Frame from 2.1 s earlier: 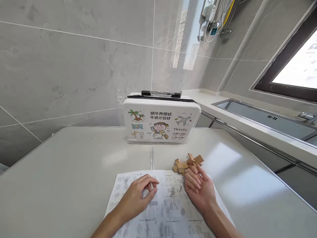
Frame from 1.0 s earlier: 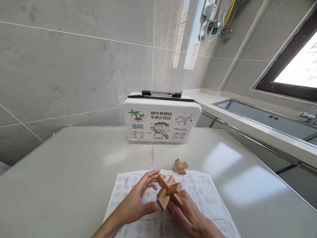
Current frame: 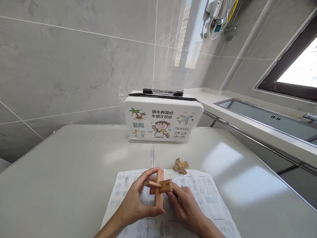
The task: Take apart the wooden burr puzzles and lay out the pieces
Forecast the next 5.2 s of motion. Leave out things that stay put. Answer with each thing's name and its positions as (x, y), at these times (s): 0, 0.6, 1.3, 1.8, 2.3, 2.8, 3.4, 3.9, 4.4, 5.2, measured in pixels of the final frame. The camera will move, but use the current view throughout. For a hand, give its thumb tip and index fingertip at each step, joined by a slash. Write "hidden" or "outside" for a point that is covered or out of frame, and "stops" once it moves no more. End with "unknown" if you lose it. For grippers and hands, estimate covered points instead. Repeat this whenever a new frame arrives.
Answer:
flat brown notched puzzle piece marked 3: (159, 190) (161, 195) (162, 208) (161, 200) (150, 178) (144, 175) (141, 176) (140, 171) stops
flat brown notched puzzle piece marked 1: (156, 185) (156, 194) (164, 198) (163, 197) (173, 175) (172, 171) (170, 171) (164, 179) (161, 184) (162, 185)
flat brown slotted puzzle piece marked 2: (162, 186) (165, 193) (174, 200) (166, 196) (175, 179) (174, 175) (173, 175) (166, 182) (163, 190) (169, 194)
left hand: (165, 213)/(158, 170) (170, 225)/(163, 174) (170, 222)/(170, 186) (169, 230)/(164, 177) (157, 189)/(149, 163) (149, 179)/(142, 160) (144, 176)/(143, 163) (149, 177)/(155, 171) (153, 178)/(154, 186) (155, 180)/(158, 187)
right hand: (168, 191)/(166, 199) (168, 193)/(160, 196) (169, 193)/(161, 193) (167, 197)/(165, 208) (172, 185)/(177, 205) (172, 182)/(168, 192) (171, 183)/(165, 187) (168, 191)/(167, 203) (170, 198)/(162, 185) (173, 198)/(169, 185)

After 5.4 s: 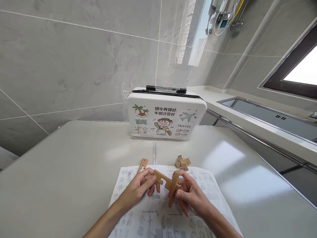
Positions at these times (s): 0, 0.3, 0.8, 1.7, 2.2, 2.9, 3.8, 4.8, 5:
flat brown notched puzzle piece marked 1: (164, 180) (165, 180) (165, 180) (165, 178) (165, 179) (156, 178) (153, 188) stops
flat brown slotted puzzle piece marked 2: (173, 188) (176, 189) (178, 189) (180, 184) (181, 187) (178, 181) (167, 186) (167, 198) (167, 198)
left hand: (158, 176)/(160, 183) (159, 177)/(159, 187) (159, 176)/(161, 186) (159, 177)/(157, 184) (157, 175)/(154, 182) (148, 167)/(145, 178) (151, 172)/(153, 173) (152, 174)/(152, 166) (154, 175)/(153, 168)
right hand: (175, 192)/(172, 181) (179, 190)/(172, 181) (178, 187)/(170, 185) (180, 176)/(171, 178) (181, 179)/(172, 180) (179, 173)/(178, 183) (166, 184)/(164, 179) (166, 190)/(161, 185) (166, 189)/(161, 185)

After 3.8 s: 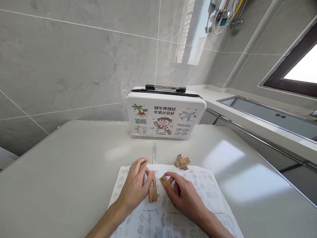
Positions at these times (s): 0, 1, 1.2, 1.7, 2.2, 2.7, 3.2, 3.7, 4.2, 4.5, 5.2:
flat brown notched puzzle piece marked 1: (153, 187) (153, 189) (153, 189) (154, 192) (155, 195) (148, 183) (138, 178) (128, 173) stops
flat brown slotted puzzle piece marked 2: (166, 185) (166, 197) (166, 197) (166, 197) (161, 195) (152, 180) (144, 178) (140, 175) (137, 171) stops
left hand: (150, 172)/(152, 173) (152, 174)/(151, 165) (153, 175)/(153, 168) (157, 181)/(163, 175) (164, 211)/(169, 178) (160, 184)/(159, 168) (145, 174)/(151, 162) (147, 176)/(155, 166) (157, 192)/(172, 176) (158, 192)/(171, 178) (158, 191)/(172, 180)
right hand: (165, 183)/(164, 178) (166, 189)/(161, 184) (166, 188)/(161, 184) (166, 190)/(161, 186) (166, 188)/(161, 183) (167, 191)/(160, 184) (167, 191)/(161, 185) (167, 191)/(160, 186) (167, 191)/(158, 182) (167, 190)/(160, 186) (177, 173)/(182, 162)

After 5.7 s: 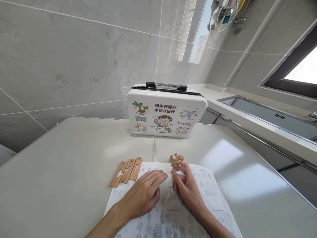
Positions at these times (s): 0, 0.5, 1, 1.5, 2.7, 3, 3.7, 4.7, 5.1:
pale wooden notched puzzle block: (177, 161) (166, 173) (162, 186) (164, 188) (161, 180) (160, 177) (157, 174) (163, 186) (162, 185)
pale wooden notched puzzle block: hidden (163, 171) (165, 182) (166, 185) (165, 177) (167, 175) (167, 174) (165, 178) (167, 177)
pale wooden notched puzzle block: hidden (168, 171) (158, 179) (160, 178) (157, 171) (156, 169) (154, 167) (160, 175) (160, 174)
left hand: (156, 189)/(171, 178) (164, 185)/(160, 174) (169, 202)/(165, 172) (170, 205)/(167, 179) (167, 190)/(163, 171) (166, 188)/(160, 167) (163, 184)/(158, 162) (169, 197)/(164, 173) (167, 194)/(161, 174)
right hand: (173, 172)/(175, 166) (178, 170)/(173, 182) (170, 184)/(167, 183) (164, 189)/(166, 184) (164, 186)/(163, 173) (167, 178)/(165, 174) (170, 177)/(169, 175) (170, 181)/(165, 177) (170, 180)/(166, 178)

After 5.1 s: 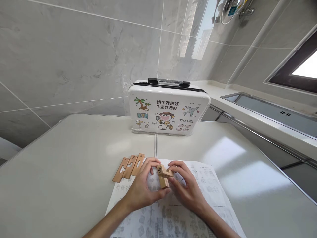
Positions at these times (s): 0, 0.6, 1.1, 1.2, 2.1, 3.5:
pale wooden notched puzzle block: (163, 180) (158, 174) (159, 173) (159, 173) (154, 182) (140, 178)
pale wooden notched puzzle block: (168, 173) (171, 162) (174, 164) (174, 165) (158, 179) (150, 180)
left hand: (168, 190)/(163, 170) (162, 182)/(155, 170) (163, 181)/(158, 165) (164, 181)/(159, 165) (159, 188)/(166, 168) (121, 146)/(121, 147)
right hand: (171, 176)/(167, 174) (174, 168)/(172, 169) (177, 168)/(180, 172) (177, 170)/(180, 174) (165, 188)/(159, 179) (166, 182)/(171, 193)

